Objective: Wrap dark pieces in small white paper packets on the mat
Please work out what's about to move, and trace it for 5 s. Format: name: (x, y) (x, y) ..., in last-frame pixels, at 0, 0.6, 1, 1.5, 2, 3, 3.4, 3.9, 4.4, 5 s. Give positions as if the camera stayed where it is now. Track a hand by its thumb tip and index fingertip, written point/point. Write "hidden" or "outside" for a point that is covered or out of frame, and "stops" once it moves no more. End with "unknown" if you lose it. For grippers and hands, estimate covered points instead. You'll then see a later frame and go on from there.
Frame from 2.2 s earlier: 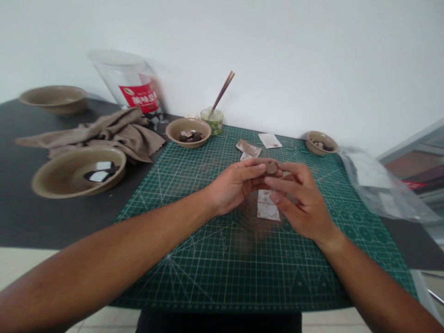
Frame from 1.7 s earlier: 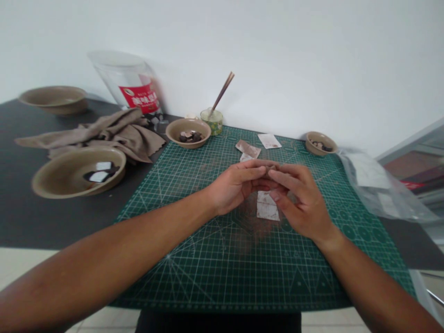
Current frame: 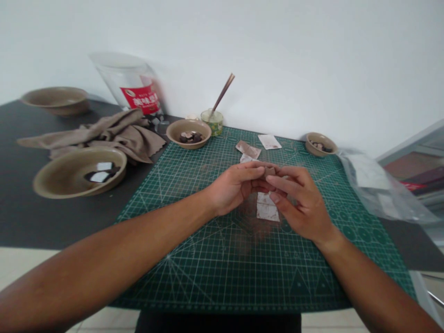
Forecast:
small dark brown piece: (270, 171) (270, 172) (269, 172) hidden hidden hidden (271, 183) (272, 181) (273, 179) (276, 178)
left hand: (268, 171)/(277, 170) (269, 172)/(277, 170) (269, 172)/(277, 170) (262, 174)/(265, 172) (237, 167)/(231, 167) (254, 178)/(253, 183) (269, 180)/(274, 183) (277, 186)/(279, 184) (274, 174)/(278, 184) (277, 180)/(274, 179)
right hand: (273, 197)/(266, 180) (273, 197)/(264, 183) (273, 197)/(264, 185) (278, 192)/(273, 172) (276, 193)/(269, 176) (271, 191)/(265, 175) (271, 193)/(267, 173) (272, 189)/(267, 174) (275, 185)/(270, 172) (274, 187)/(272, 172)

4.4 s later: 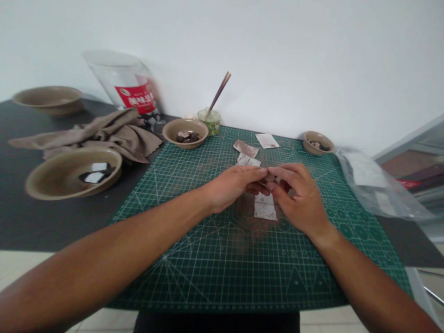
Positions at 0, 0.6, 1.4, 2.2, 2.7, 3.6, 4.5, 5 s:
small dark brown piece: (270, 179) (273, 178) (274, 175) (272, 179) (276, 190) (260, 202) (260, 199) (261, 198)
left hand: (271, 173)/(275, 183) (274, 179)/(271, 178) (272, 173)/(272, 172) (273, 181)/(270, 178) (258, 195)/(266, 189) (257, 213)/(260, 195) (256, 209)/(256, 194) (255, 210)/(254, 192)
right hand: (272, 184)/(267, 171) (271, 186)/(269, 171) (274, 185)/(274, 171) (273, 187)/(269, 172) (270, 197)/(269, 188) (266, 208)/(258, 210) (265, 201)/(258, 204) (265, 203)/(259, 206)

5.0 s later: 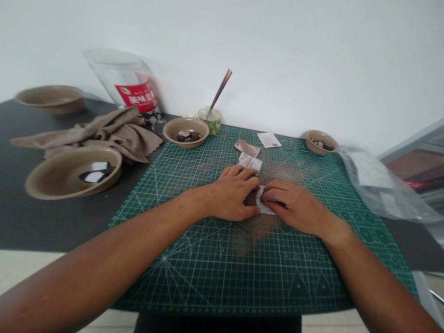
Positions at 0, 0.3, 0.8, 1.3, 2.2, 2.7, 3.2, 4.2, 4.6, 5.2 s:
small dark brown piece: (263, 199) (265, 197) (265, 197) (264, 196) (264, 201) (267, 198) (260, 200) (263, 207) (259, 202) (266, 210)
right hand: (266, 204)/(260, 207) (268, 201)/(263, 204) (268, 199)/(263, 202) (268, 198)/(263, 201) (267, 204)/(264, 209) (268, 202)/(266, 207) (267, 200)/(266, 206) (268, 206)/(266, 212) (267, 205)/(265, 211) (269, 206)/(269, 213)

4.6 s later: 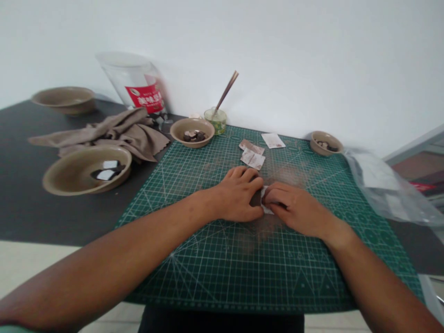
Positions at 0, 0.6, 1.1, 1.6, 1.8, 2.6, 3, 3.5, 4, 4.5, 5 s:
small dark brown piece: (264, 202) (271, 209) (269, 191) (271, 204) (269, 191) (272, 191) (273, 194) (273, 204) (265, 198) (272, 190) (274, 206)
right hand: (272, 204)/(270, 210) (274, 206)/(274, 212) (277, 197)/(273, 204) (273, 205)/(271, 211) (276, 195)/(273, 200) (276, 197)/(274, 202) (277, 199)/(276, 205) (274, 205)/(274, 212) (274, 200)/(271, 205) (276, 195)/(276, 201) (275, 206)/(274, 212)

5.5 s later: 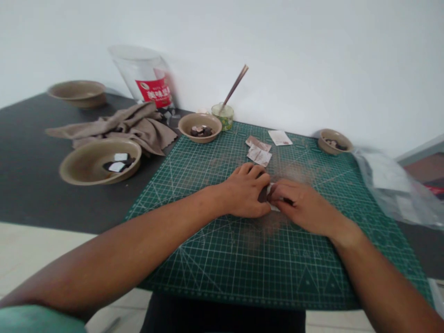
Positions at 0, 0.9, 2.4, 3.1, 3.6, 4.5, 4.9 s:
small dark brown piece: (270, 198) (282, 196) (280, 196) (277, 194) (272, 205) (277, 188) (279, 190)
creased white paper square: (273, 203) (277, 198) (277, 200) (276, 199) (272, 194) (276, 198) (276, 198)

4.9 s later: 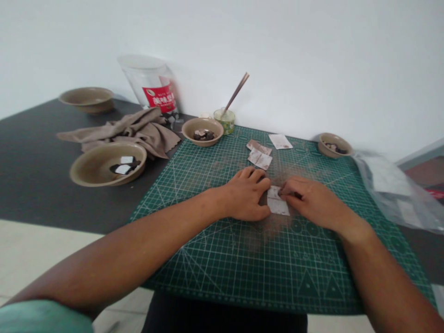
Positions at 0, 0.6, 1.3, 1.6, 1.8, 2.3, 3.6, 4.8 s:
small dark brown piece: (280, 193) (272, 202) (273, 204) (281, 207) (275, 193) (279, 204) (277, 192) (281, 196)

